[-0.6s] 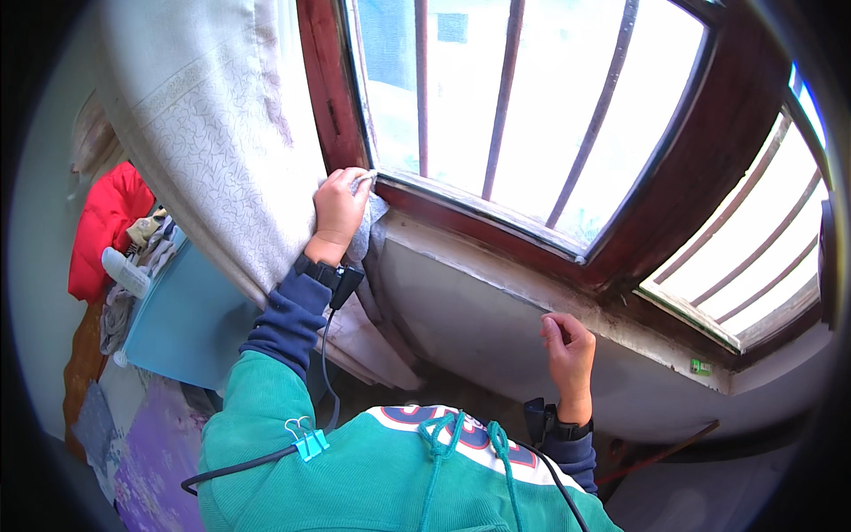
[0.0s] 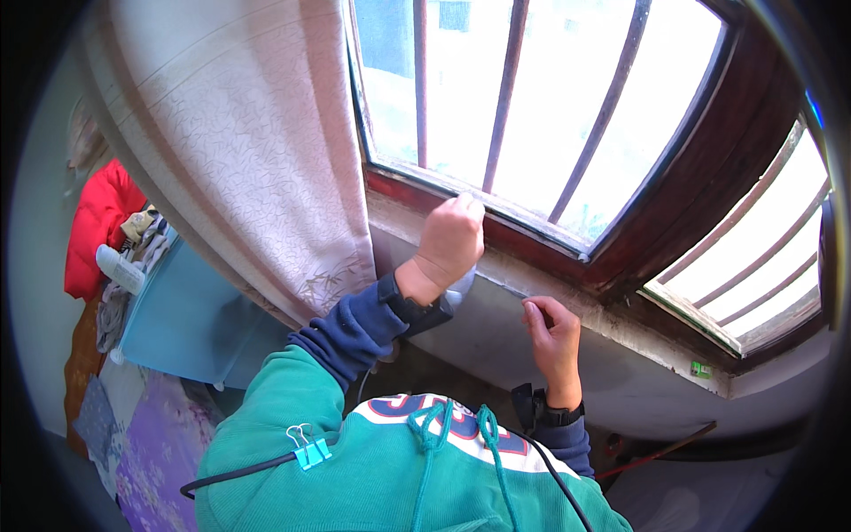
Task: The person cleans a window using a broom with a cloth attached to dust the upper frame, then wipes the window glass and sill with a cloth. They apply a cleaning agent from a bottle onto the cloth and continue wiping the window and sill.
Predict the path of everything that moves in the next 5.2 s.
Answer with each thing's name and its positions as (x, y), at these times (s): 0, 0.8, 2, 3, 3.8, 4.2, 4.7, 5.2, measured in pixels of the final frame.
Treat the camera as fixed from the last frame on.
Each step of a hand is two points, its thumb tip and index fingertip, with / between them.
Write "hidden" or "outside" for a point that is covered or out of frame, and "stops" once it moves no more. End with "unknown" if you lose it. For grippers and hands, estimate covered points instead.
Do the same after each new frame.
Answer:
grey cleaning cloth: (459, 286) (334, 237) (397, 270) (562, 404) (560, 386) (532, 411) (513, 386) (508, 380)
pale pink patterned curtain: (246, 153) (179, 168) (300, 195) stops
left hand: (477, 217)/(476, 215) (314, 186)/(311, 184) (389, 213)/(386, 208) (585, 389)/(593, 387) (575, 362)/(577, 364) (500, 341)/(498, 337) (426, 389)/(427, 387) (431, 392)/(432, 379)
right hand: (529, 305)/(527, 305) (516, 309)/(513, 310) (527, 321)/(522, 320) (593, 405)/(588, 404) (552, 416)/(563, 417) (555, 390)/(551, 394) (578, 339)/(556, 349) (579, 376)/(619, 317)

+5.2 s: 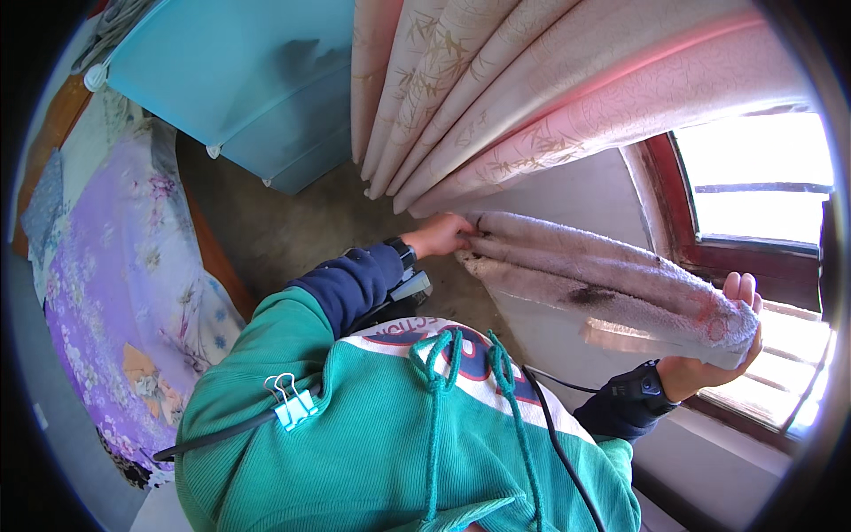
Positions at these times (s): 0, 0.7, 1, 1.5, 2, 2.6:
grey cleaning cloth: (605, 286) (360, 206) (399, 241) hidden hidden hidden
left hand: (467, 248)/(473, 235) (422, 242)/(421, 242) (414, 234)/(419, 227) (413, 245)/(419, 243) (478, 223)/(480, 224) (500, 233)/(498, 236)
right hand: (725, 326)/(751, 305) (483, 5)/outside unknown

